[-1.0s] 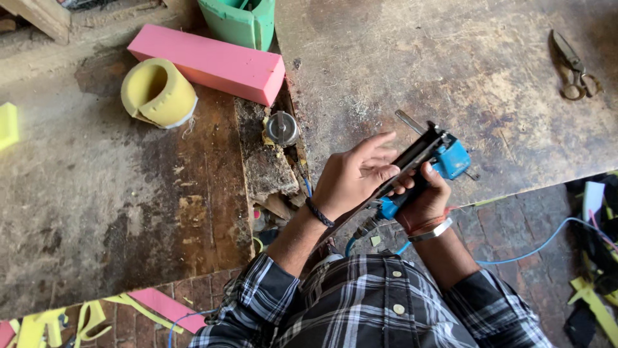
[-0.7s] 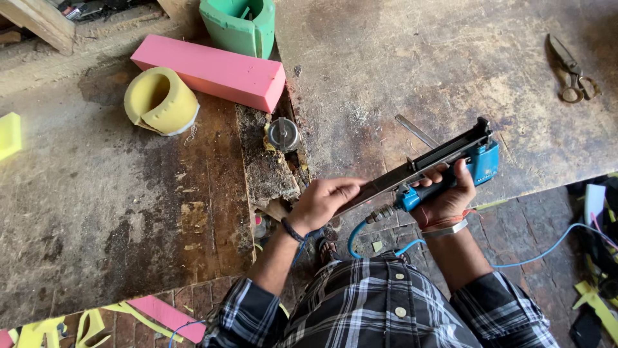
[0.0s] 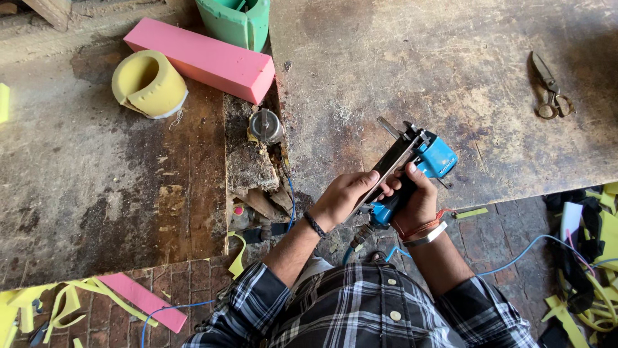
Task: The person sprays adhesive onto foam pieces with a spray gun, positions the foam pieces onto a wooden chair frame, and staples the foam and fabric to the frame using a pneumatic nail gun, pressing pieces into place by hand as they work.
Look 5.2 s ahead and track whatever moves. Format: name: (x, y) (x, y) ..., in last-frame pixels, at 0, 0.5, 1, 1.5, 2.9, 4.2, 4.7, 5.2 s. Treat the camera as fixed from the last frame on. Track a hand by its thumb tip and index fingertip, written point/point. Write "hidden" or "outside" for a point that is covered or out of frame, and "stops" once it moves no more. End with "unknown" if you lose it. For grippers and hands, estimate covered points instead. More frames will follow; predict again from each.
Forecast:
blue pneumatic staple gun: (413, 166) (441, 182) (464, 189) (414, 182) outside outside outside outside
left hand: (372, 174)/(385, 191) (354, 204)/(362, 192) (364, 196)/(371, 194) (374, 179)/(383, 208) outside outside outside outside
right hand: (414, 166)/(400, 176) (441, 177)/(423, 186) (466, 185)/(448, 190) (413, 180)/(400, 193) outside outside outside outside

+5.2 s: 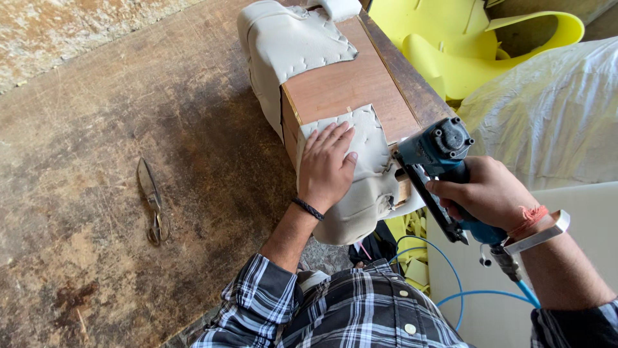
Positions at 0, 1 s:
blue pneumatic staple gun: (439, 172) (405, 116)
right hand: (428, 185)/(449, 203) (397, 124)/(406, 133)

